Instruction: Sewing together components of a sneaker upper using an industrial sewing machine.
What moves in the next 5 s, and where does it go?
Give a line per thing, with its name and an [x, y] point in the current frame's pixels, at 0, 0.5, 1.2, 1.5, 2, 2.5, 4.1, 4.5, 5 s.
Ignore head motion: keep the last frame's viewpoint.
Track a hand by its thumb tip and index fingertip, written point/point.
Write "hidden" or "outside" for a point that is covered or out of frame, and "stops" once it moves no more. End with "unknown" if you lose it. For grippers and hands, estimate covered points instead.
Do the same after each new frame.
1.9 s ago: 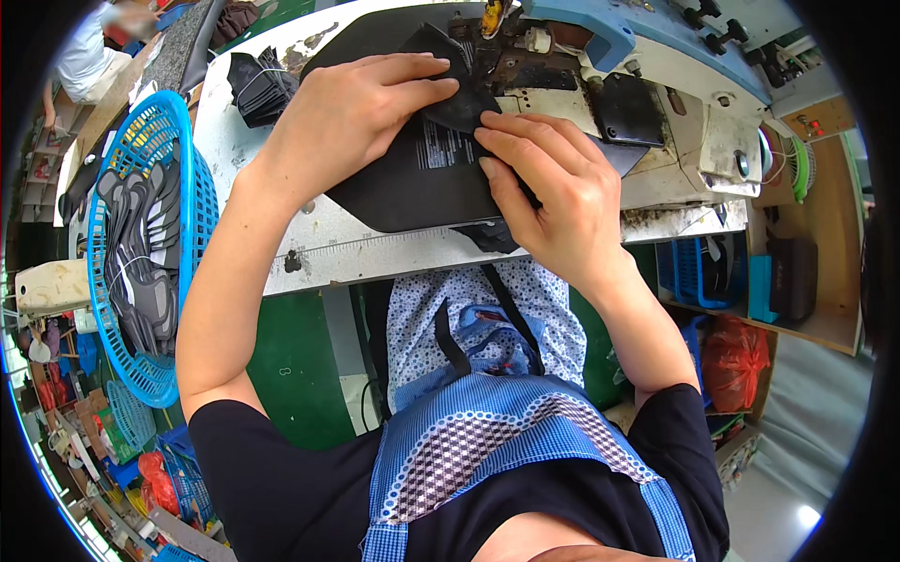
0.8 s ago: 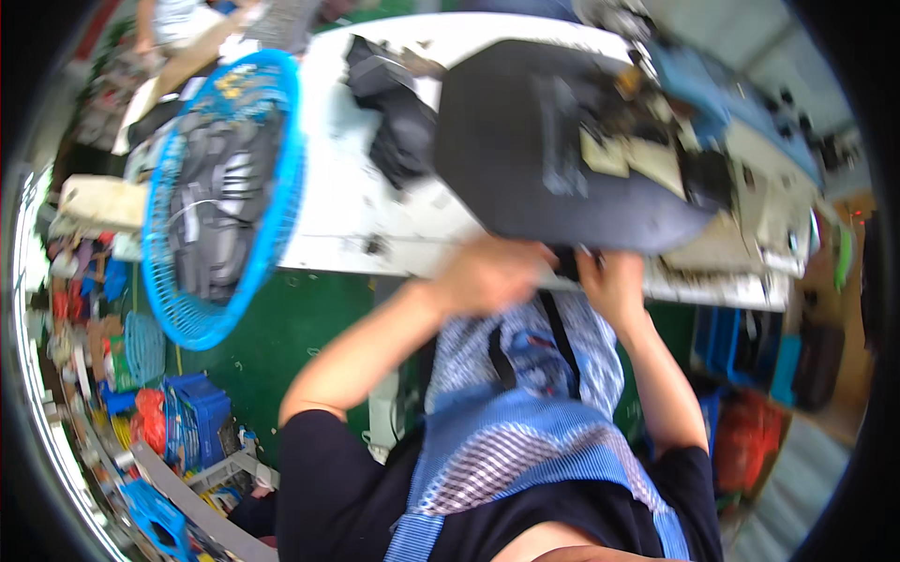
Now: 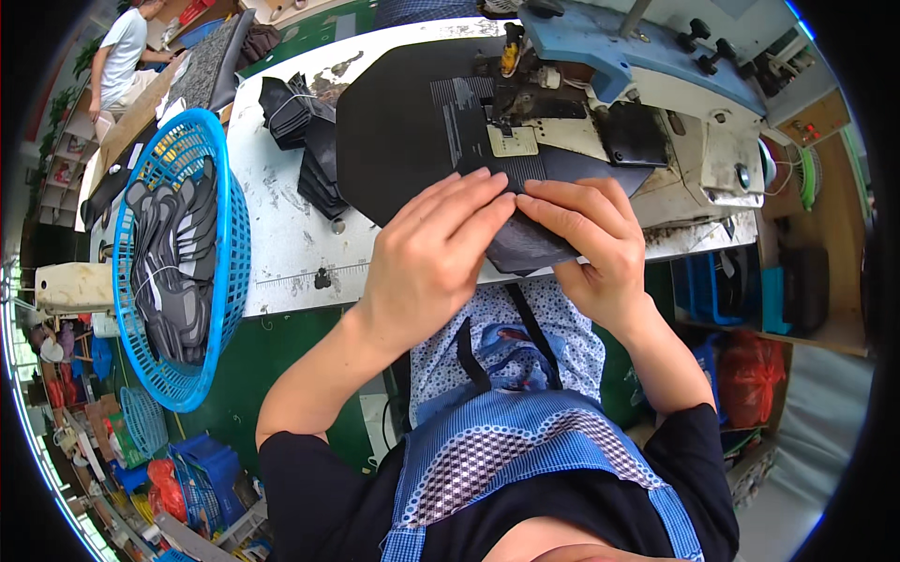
black shoe upper piece: [526, 236] [509, 192] [484, 169] [477, 150] [481, 127] [460, 92] [326, 150] stops
black shoe upper piece: [507, 259] [507, 259] [507, 259] [507, 259] [507, 259] [507, 259] [525, 207] [498, 184] [486, 176]
left hand: [454, 240]/[506, 194] [445, 202]/[502, 156] [419, 178]/[486, 142] [411, 167]/[475, 139] [434, 151]/[481, 126] [413, 108]/[456, 86] [459, 216]/[493, 185] [458, 179]/[486, 149] [420, 184]/[483, 151]
right hand: [558, 240]/[527, 197] [540, 221]/[524, 177] [508, 220]/[498, 184] [506, 204]/[490, 171] [516, 193]/[511, 170] [493, 189]/[502, 152] [562, 228]/[540, 191] [532, 213]/[509, 171] [502, 232]/[490, 192]

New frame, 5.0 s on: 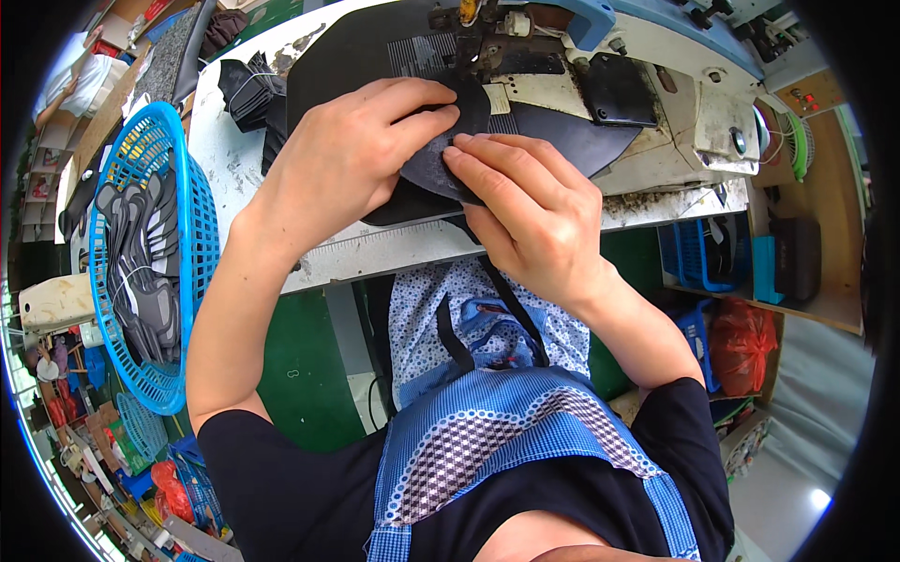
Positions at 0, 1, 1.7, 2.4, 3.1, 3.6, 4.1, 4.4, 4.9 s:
black shoe upper piece: [450, 138] [433, 75] [274, 127] stops
black shoe upper piece: [467, 226] [467, 226] [467, 226] [489, 277] [482, 165] [470, 144] [445, 117] [437, 92] [426, 56]
left hand: [381, 153]/[448, 112] [385, 88]/[434, 64] [265, 109]/[279, 79] [476, 260]/[475, 224] [402, 186]/[470, 133] [395, 168]/[459, 119] [385, 156]/[444, 124] [393, 136]/[438, 110] [393, 98]/[431, 77]
right hand: [474, 199]/[456, 156] [473, 152]/[471, 120] [514, 224]/[513, 213] [541, 259]/[539, 263] [527, 178]/[505, 148] [514, 163]/[490, 133] [482, 193]/[464, 161] [482, 174]/[466, 142] [478, 150]/[478, 122]

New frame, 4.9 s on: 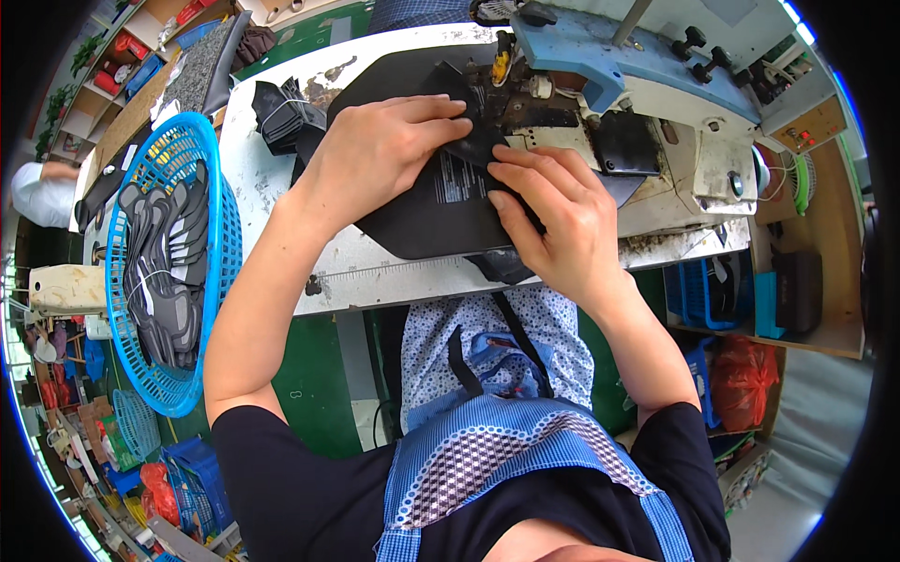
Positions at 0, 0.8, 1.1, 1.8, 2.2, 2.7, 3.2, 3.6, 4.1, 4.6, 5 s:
black shoe upper piece: [461, 112] [313, 191] [313, 162] stops
black shoe upper piece: [499, 266] [499, 266] [491, 267] [488, 263] [504, 222] [504, 208] [496, 208] [492, 198] stops
left hand: [426, 145]/[461, 128] [311, 142]/[325, 127] [390, 233]/[395, 212] [482, 297]/[493, 278] [506, 316]/[525, 308] [448, 214]/[487, 185] [440, 220]/[476, 190] [435, 213]/[474, 183] [432, 212]/[471, 182] [433, 211]/[471, 180] [442, 207]/[469, 177]
right hand: [501, 200]/[502, 174] [512, 282]/[513, 268] [504, 264]/[503, 250] [509, 261]/[506, 247] [565, 257]/[553, 226] [533, 234]/[510, 195] [515, 237]/[496, 198] [511, 231]/[495, 191] stops

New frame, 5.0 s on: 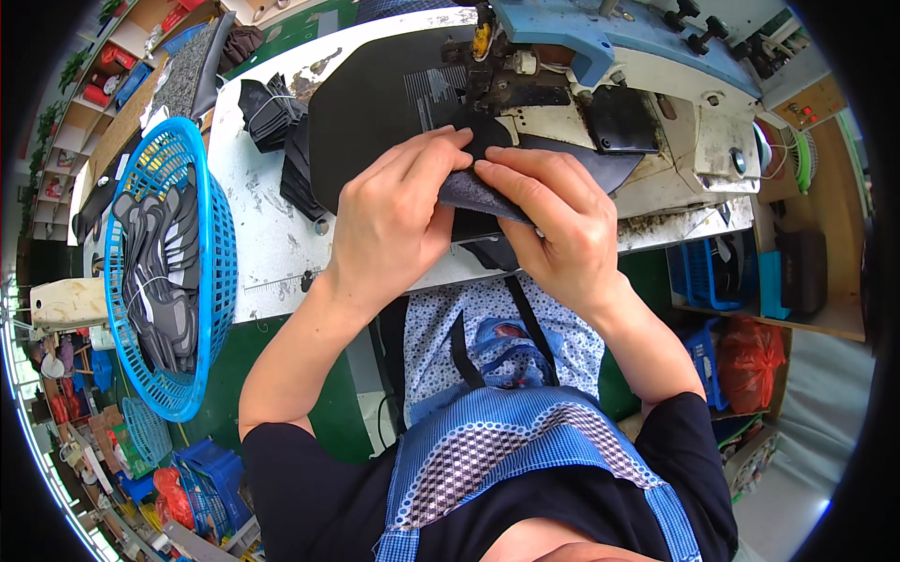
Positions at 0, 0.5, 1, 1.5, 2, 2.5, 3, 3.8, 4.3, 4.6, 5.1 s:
black shoe upper piece: [481, 174] [481, 180] [476, 185] [475, 172] [454, 164] [455, 132] [444, 94] [313, 456] [309, 174] [300, 162] [300, 162]
black shoe upper piece: [492, 253] [492, 253] [492, 253] [492, 253] [492, 253] [492, 253] [492, 253] [492, 253] [492, 253] [476, 262] [465, 245]
left hand: [431, 190]/[456, 158] [446, 192]/[460, 163] [442, 193]/[457, 161] [441, 175]/[450, 153] [390, 165]/[453, 141] [410, 144]/[462, 120] [392, 102]/[439, 80] [380, 431]/[372, 407] [306, 200]/[320, 162] [470, 286]/[480, 264] [506, 317]/[542, 312]
right hand: [500, 213]/[486, 166] [500, 221]/[484, 173] [497, 232]/[483, 183] [492, 225]/[481, 176] [473, 215]/[470, 173] [482, 195]/[484, 156] [468, 186]/[480, 143] [517, 295]/[536, 327] [529, 330]/[541, 329] [512, 246]/[509, 233] [569, 231]/[549, 199]

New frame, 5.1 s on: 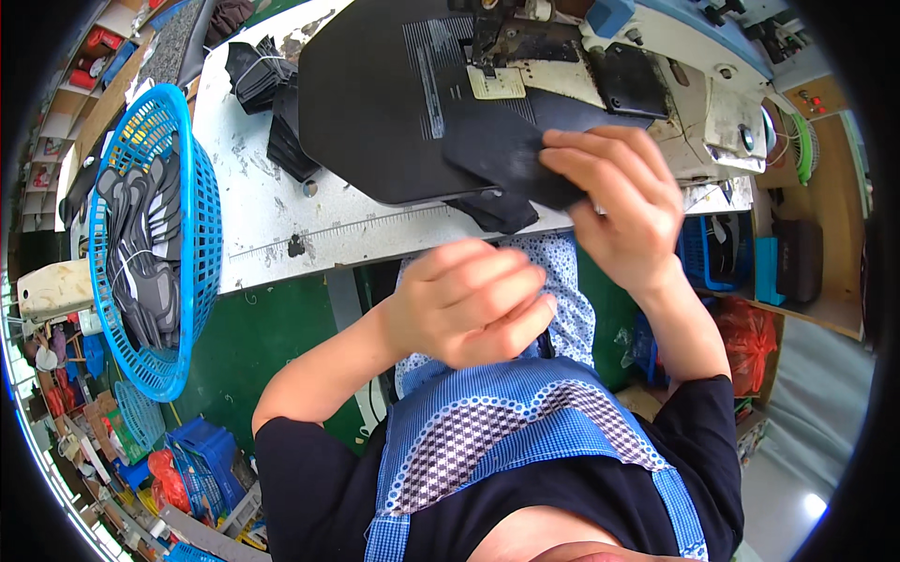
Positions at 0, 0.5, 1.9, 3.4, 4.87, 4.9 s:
black shoe upper piece: [506, 155] [502, 125] [466, 66] [293, 104] stops
black shoe upper piece: [499, 212] [499, 212] [499, 212] [489, 251] [463, 110] [461, 107]
left hand: [508, 280]/[549, 274] [433, 140]/[478, 103] [409, 103]/[469, 79] [489, 249]/[493, 208] [382, 123]/[460, 93] [382, 122]/[460, 93]
right hand: [578, 190]/[560, 153] [529, 164]/[502, 116] [486, 158]/[489, 112] [536, 230]/[526, 221] [489, 169]/[479, 135] [490, 165]/[480, 134]

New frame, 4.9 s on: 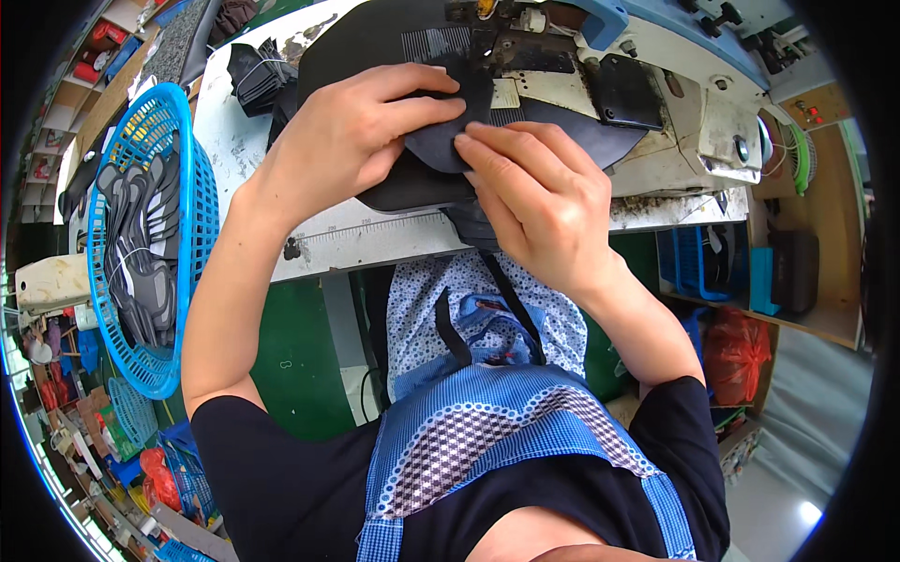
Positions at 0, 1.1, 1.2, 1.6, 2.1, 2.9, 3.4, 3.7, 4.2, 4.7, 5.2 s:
black shoe upper piece: [451, 118] [436, 46] [417, 37] [288, 108] [288, 108] [288, 108] [288, 108] [288, 108] [288, 108] hidden hidden
black shoe upper piece: [472, 225] [472, 225] [472, 225] [474, 220] [437, 237] [494, 126] [495, 121] [503, 117] [489, 132] [457, 85] [435, 51]
left hand: [376, 131]/[453, 103] [376, 51]/[428, 33] [352, 36]/[391, 16] [321, 152]/[325, 122] [469, 262]/[469, 231] [438, 166]/[477, 121] [436, 154]/[482, 114] [443, 145]/[484, 109] [425, 151]/[477, 112] [386, 103]/[449, 78] [387, 86]/[442, 59]
right hand: [481, 174]/[470, 144] [473, 138]/[484, 106] [482, 140]/[489, 111] [472, 218]/[477, 196] [497, 242]/[485, 235] [530, 166]/[516, 134] [532, 161]/[521, 128] [532, 153]/[526, 126] [509, 199]/[507, 149] [470, 193]/[474, 139] [441, 173]/[463, 110]

